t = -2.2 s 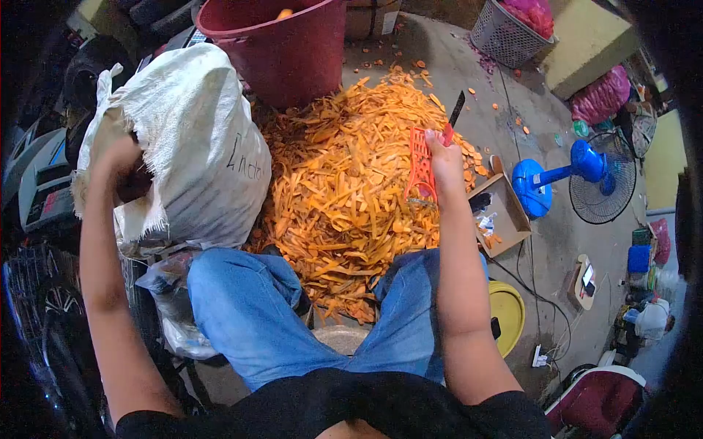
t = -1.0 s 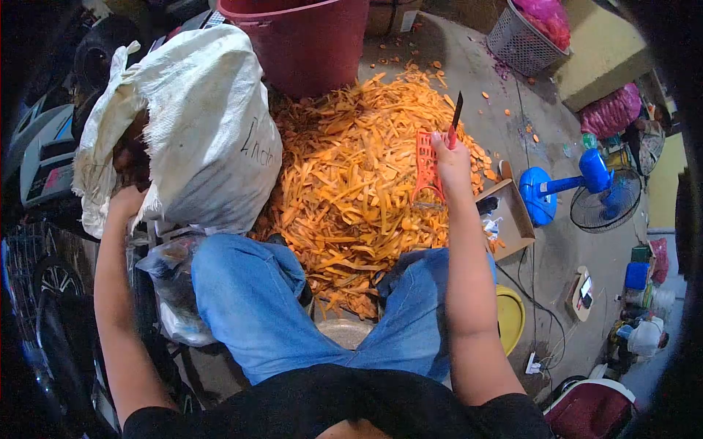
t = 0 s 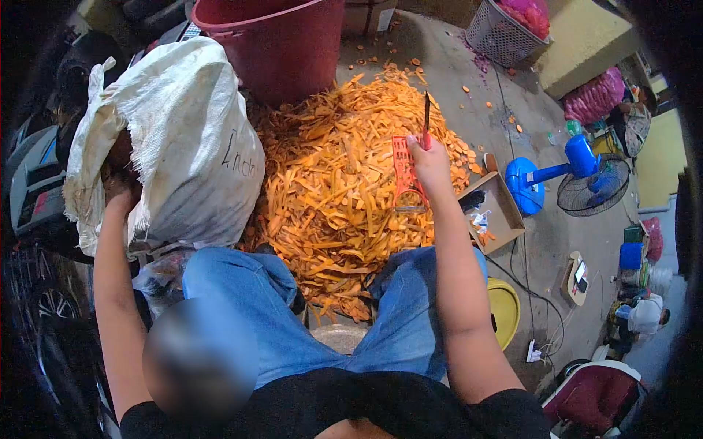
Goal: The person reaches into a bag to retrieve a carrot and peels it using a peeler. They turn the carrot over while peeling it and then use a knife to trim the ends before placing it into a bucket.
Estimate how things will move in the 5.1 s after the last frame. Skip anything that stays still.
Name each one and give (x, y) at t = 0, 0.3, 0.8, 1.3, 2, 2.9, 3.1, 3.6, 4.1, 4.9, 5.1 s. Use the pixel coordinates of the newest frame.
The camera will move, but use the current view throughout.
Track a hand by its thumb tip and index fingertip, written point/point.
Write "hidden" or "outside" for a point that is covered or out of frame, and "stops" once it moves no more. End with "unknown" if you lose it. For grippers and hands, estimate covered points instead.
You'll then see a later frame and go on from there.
orange plastic peeler: (407, 174) (408, 174) (402, 171) (400, 164) (368, 150) (408, 135) (338, 169) (387, 139) (420, 133) (366, 148) (345, 170)
red-handled knife: (428, 122) (429, 122) (424, 121) (438, 124) (408, 113) (453, 115) (367, 136) (435, 109) (461, 117) (415, 115) (375, 138)
slender carrot: hidden (115, 162) (165, 144) (332, 169) (335, 180) (348, 191) (338, 201) (342, 191) (356, 209) (341, 193) (343, 202)
left hand: (134, 183)/(128, 180) (118, 171)/(113, 164) (166, 155)/(149, 127) (310, 157)/(316, 151) (325, 165)/(343, 169) (343, 174)/(364, 187) (326, 169)/(348, 174) (336, 172)/(355, 183) (349, 189)/(367, 205) (336, 173)/(355, 186) (339, 175)/(355, 186)

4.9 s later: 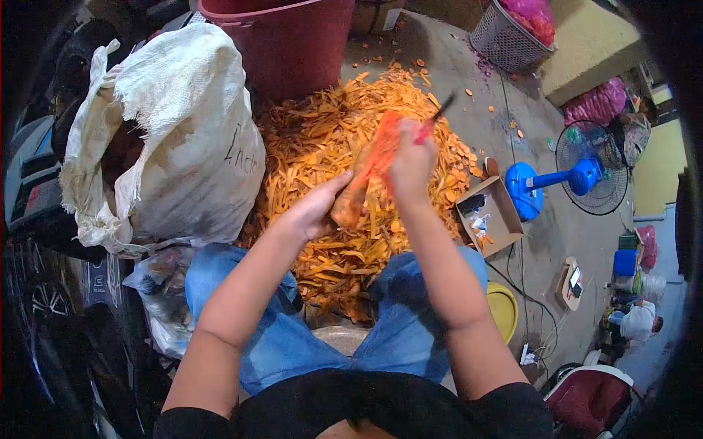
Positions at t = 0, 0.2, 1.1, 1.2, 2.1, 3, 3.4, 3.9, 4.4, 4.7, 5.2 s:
orange plastic peeler: (381, 150) (358, 171) (439, 133) (415, 135) (432, 132) (378, 148) (435, 133) (403, 136) (357, 163) (435, 132) (359, 162)
red-handled knife: (433, 120) (391, 140) (486, 121) (468, 116) (486, 122) (431, 114) (469, 127) (437, 123) (391, 135) (478, 119) (390, 134)
slender carrot: (353, 195) (353, 204) (369, 194) (356, 189) (349, 187) (348, 191) (367, 203) (358, 203) (348, 205) (360, 203) (351, 205)
left hand: (349, 174)/(366, 188) (351, 176)/(366, 188) (360, 182)/(378, 193) (350, 176)/(369, 187) (344, 170)/(368, 186) (341, 166)/(361, 181) (354, 182)/(371, 199) (349, 180)/(368, 197) (345, 175)/(364, 186) (352, 187)/(369, 202) (342, 176)/(363, 184)
right hand: (408, 123)/(398, 132) (376, 135)/(376, 147) (466, 119)/(460, 124) (442, 114)/(433, 119) (461, 116)/(446, 124) (404, 118)/(396, 126) (456, 119)/(450, 122) (431, 113)/(426, 124) (374, 132)/(373, 140) (458, 117)/(450, 123) (378, 131)/(379, 142)

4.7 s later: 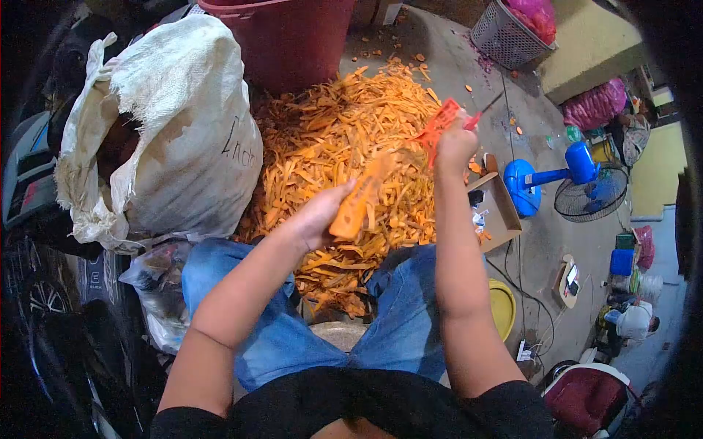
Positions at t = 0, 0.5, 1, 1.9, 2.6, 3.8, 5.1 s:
orange plastic peeler: (436, 126) (359, 155) (423, 128) (430, 132) (371, 143) (401, 134) (376, 197)
red-handled knife: (480, 114) (392, 127) (465, 110) (469, 120) (406, 121) (439, 118) (372, 155)
slender carrot: (360, 198) (351, 199) (350, 190) (366, 198) (356, 201) (364, 206) (340, 162)
left hand: (352, 181)/(370, 196) (342, 170)/(363, 178) (342, 173)/(362, 183) (353, 180)/(374, 199) (353, 182)/(372, 195) (359, 191)/(376, 210) (341, 176)/(332, 163)
right hand: (460, 112)/(452, 118) (380, 124)/(380, 136) (444, 109)/(433, 113) (450, 119)/(442, 130) (392, 115)/(388, 126) (429, 110)/(424, 118) (367, 171)/(370, 176)

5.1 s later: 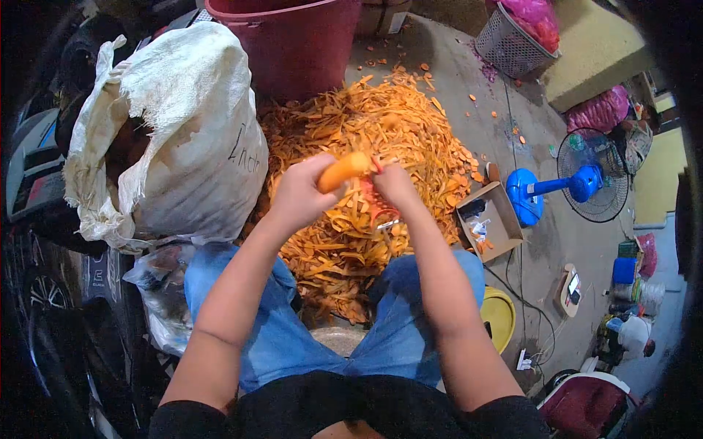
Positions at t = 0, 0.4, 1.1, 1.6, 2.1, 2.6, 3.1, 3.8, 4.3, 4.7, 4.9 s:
orange plastic peeler: (378, 205) (353, 216) (359, 203) (346, 202) (350, 204) (371, 220) (369, 216) (364, 217) stops
red-handled knife: (375, 165) (357, 147) (365, 156) (337, 167) (345, 168) (367, 191) (353, 182) (344, 182) stops
slender carrot: (342, 171) (337, 169) (333, 176) (321, 162) (327, 165) (344, 180) (301, 104) hidden hidden hidden hidden
left hand: (343, 185)/(335, 172) (355, 178)/(351, 158) (340, 198)/(337, 183) (323, 178)/(316, 165) (324, 179)/(317, 166) (352, 193)/(345, 178) (283, 108)/(287, 92) (161, 146)/(171, 135) (167, 138)/(176, 134) (161, 140)/(171, 135) (160, 139)/(169, 135)
right hand: (369, 180)/(372, 185) (334, 176)/(327, 172) (353, 160)/(353, 163) (346, 176)/(353, 178) (357, 184)/(357, 180) (370, 200)/(377, 201) (367, 203)/(372, 202) (360, 196)/(364, 196) stops

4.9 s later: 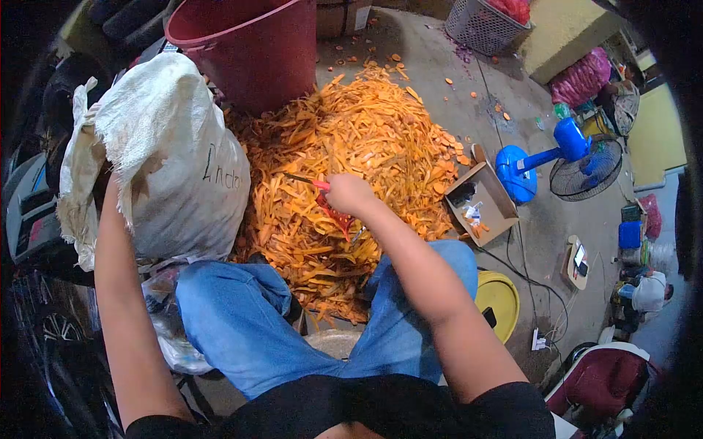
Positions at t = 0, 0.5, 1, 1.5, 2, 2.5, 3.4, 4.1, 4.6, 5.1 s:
orange plastic peeler: (338, 217) (336, 215) (335, 213) (339, 210) (348, 175) (349, 173) (339, 191) (329, 199) (366, 188) (337, 196)
red-handled knife: (311, 181) (309, 183) (312, 180) (313, 177) (359, 129) (360, 126) (351, 132) (313, 157) (367, 152) (333, 152)
thick carrot: hidden hidden (98, 165) (81, 161) (298, 144) (299, 164) (295, 156) (291, 157) (312, 182) (292, 171)
left hand: (136, 171)/(145, 166) (131, 164)/(141, 159) (94, 152)/(110, 145) (68, 200)/(54, 167) (295, 183)/(308, 144) (292, 157)/(312, 151) (287, 165)/(285, 146) (292, 183)/(285, 161) (310, 213)/(312, 191) (287, 193)/(282, 159)
right hand: (332, 198)/(334, 193) (330, 195)/(333, 192) (331, 194)/(332, 190) (330, 191)/(333, 189) (345, 145)/(343, 156) (346, 141)/(345, 152) (334, 150)/(324, 152) (331, 172)/(335, 167) (366, 173)/(369, 174) (331, 169)/(338, 172)

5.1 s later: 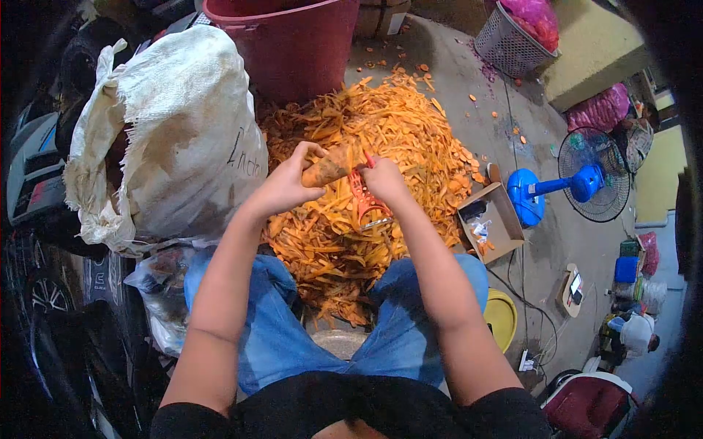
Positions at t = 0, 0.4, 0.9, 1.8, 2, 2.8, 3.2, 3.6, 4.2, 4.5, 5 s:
orange plastic peeler: (364, 199) (373, 194) (370, 167) (430, 147) (369, 165) (430, 149) (389, 154) (355, 182) (395, 152) (391, 154) (352, 181)
red-handled knife: (366, 155) (375, 138) (414, 126) (470, 135) (419, 129) (469, 132) (422, 134) (390, 139) (429, 132) (441, 121) (388, 138)
thick carrot: (330, 168) (318, 162) (348, 205) (361, 225) (345, 207) (363, 220) (354, 217) (351, 216) (357, 216) (355, 202) (349, 213)
left hand: (322, 190)/(320, 155) (316, 155)/(316, 153) (342, 177)/(366, 190) (355, 201)/(371, 222) (339, 181)/(362, 195) (358, 194)/(379, 213) (354, 191)/(372, 213) (346, 177)/(368, 191) (358, 191)/(373, 205) (352, 178)/(371, 190) (346, 173)/(365, 176)
right hand: (362, 172)/(367, 175) (366, 161)/(364, 167) (389, 135)/(383, 152) (448, 126)/(436, 135) (397, 133)/(390, 137) (447, 133)/(441, 145) (412, 128)/(409, 139) (374, 145)/(374, 152) (419, 122)/(415, 131) (416, 124)/(410, 131) (370, 144)/(366, 153)

